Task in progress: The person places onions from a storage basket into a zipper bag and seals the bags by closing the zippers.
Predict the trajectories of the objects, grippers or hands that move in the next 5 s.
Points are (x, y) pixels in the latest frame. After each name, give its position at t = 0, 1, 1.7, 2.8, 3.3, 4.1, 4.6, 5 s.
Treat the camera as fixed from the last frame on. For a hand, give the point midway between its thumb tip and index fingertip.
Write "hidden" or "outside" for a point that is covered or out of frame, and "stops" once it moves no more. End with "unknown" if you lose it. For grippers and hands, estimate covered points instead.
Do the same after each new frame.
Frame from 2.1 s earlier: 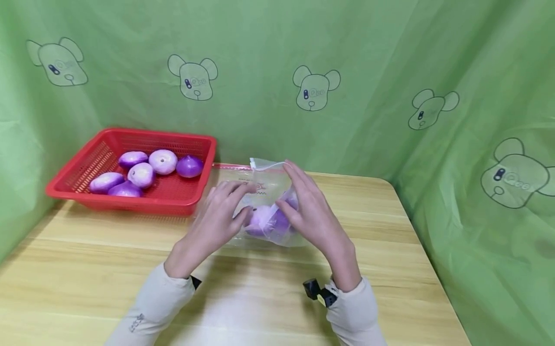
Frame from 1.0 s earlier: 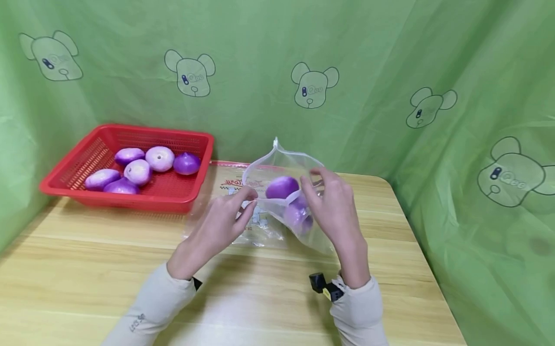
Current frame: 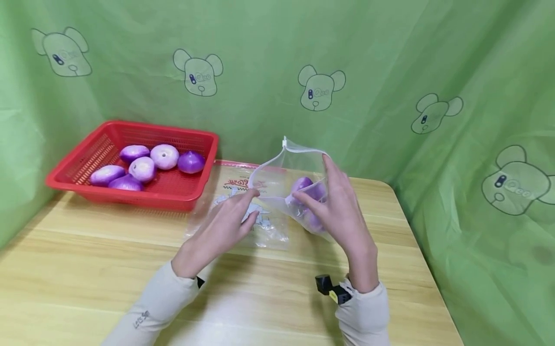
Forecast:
purple onion: (191, 162) (191, 162) (191, 162) (198, 166) (195, 167) (190, 168) (194, 166) (207, 168)
left hand: (273, 202) (230, 187) (209, 172) (211, 165) (210, 167) (204, 166) (207, 165) (217, 167)

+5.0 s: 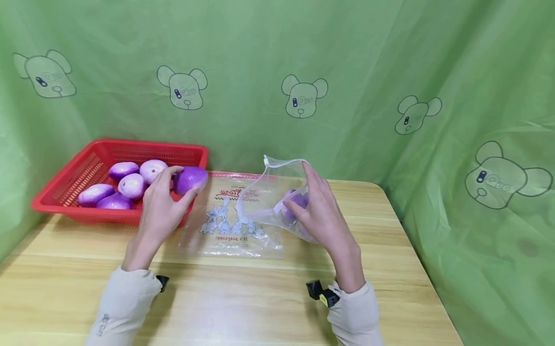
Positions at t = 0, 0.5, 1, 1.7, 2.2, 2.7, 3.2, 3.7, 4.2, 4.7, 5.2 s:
purple onion: (191, 181) (212, 184) (238, 201) (283, 214) (284, 215) (285, 214) (285, 215) (284, 215) (283, 214) stops
left hand: (204, 178) (226, 183) (255, 198) (261, 204) (260, 205) (249, 199) (237, 191) (199, 180) (177, 186) (159, 190) (139, 194)

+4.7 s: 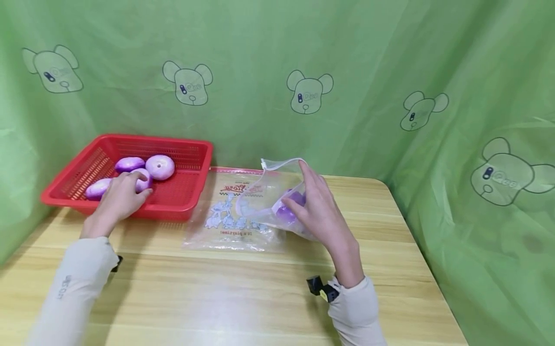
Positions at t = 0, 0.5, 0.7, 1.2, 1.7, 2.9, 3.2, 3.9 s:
purple onion: (286, 211) (285, 212) hidden hidden hidden hidden (286, 215) (280, 224)
purple onion: (124, 197) (126, 196) (128, 196) (133, 188) (151, 183) (198, 185) (224, 195) (248, 209)
left hand: (165, 185) (146, 190) (152, 193) (154, 188) (170, 178) (214, 180) (237, 190) (261, 205)

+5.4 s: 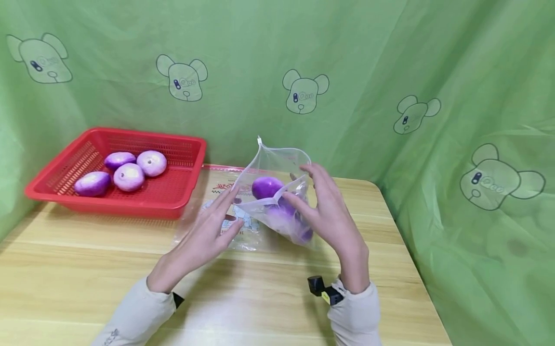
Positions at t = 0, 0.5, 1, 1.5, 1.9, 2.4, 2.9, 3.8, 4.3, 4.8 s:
translucent white zipper bag: (277, 193) (276, 195) (299, 175) (291, 190) (289, 194) stops
purple onion: (267, 189) (264, 194) (288, 178) (278, 192) (277, 196) (275, 197) stops
pale purple onion: (128, 177) (128, 177) (128, 177) (128, 177) (128, 177) (128, 177) (128, 177) (131, 181) (137, 188) (143, 183)
left hand: (255, 202) (252, 200) (278, 179) (266, 179) (250, 190) (202, 182) (175, 174) (154, 175) (166, 182) (169, 173)
right hand: (306, 180) (310, 191) (335, 173) (331, 178) (324, 179) (321, 180) (318, 180) stops

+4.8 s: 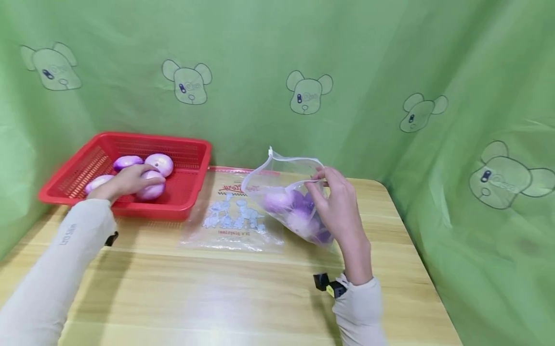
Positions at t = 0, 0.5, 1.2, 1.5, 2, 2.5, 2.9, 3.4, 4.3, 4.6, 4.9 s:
translucent white zipper bag: (290, 197) (291, 197) (292, 197) (291, 196) (292, 196) (290, 198) (289, 199) (294, 199) (303, 213) (301, 212) (311, 204)
purple onion: (277, 201) (279, 200) (279, 201) (278, 201) (279, 201) (276, 203) (275, 205) (277, 205) (299, 221) (301, 222) (311, 208)
pale purple onion: (150, 185) (163, 178) (180, 169) (194, 167) (237, 171) (264, 177) (274, 181) (293, 178) (293, 189) stops
left hand: (176, 176) (186, 170) (195, 162) (208, 160) (245, 165) (272, 177) (273, 184) (274, 185) (285, 197) (285, 195) (281, 190)
right hand: (322, 182) (324, 182) (323, 182) (323, 183) (323, 183) (316, 184) (312, 185) (323, 186) (338, 200) (332, 238) (367, 219)

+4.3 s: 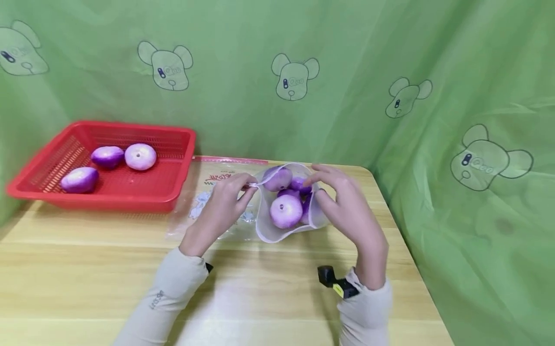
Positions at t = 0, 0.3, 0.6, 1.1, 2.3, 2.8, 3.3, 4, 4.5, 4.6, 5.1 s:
translucent white zipper bag: (290, 202) (288, 201) (298, 193) (308, 189) (313, 192) (314, 193) (313, 191) (309, 188) (307, 184) stops
purple onion: (286, 210) (288, 211) (298, 197) (302, 193) hidden hidden hidden hidden hidden hidden (301, 180)
pale purple onion: (277, 179) (276, 179) (276, 180) (275, 180) (274, 180) (274, 180) (272, 180) (270, 179) (268, 178) stops
left hand: (272, 186) (272, 184) (268, 180) (278, 191) (283, 192) (284, 195) (280, 192) (277, 189) (273, 188) (272, 188) (268, 185)
right hand: (325, 188) (319, 225) (353, 206) (367, 187) (283, 192) (285, 192) (295, 189) (304, 184) (315, 180) (316, 179) (328, 178)

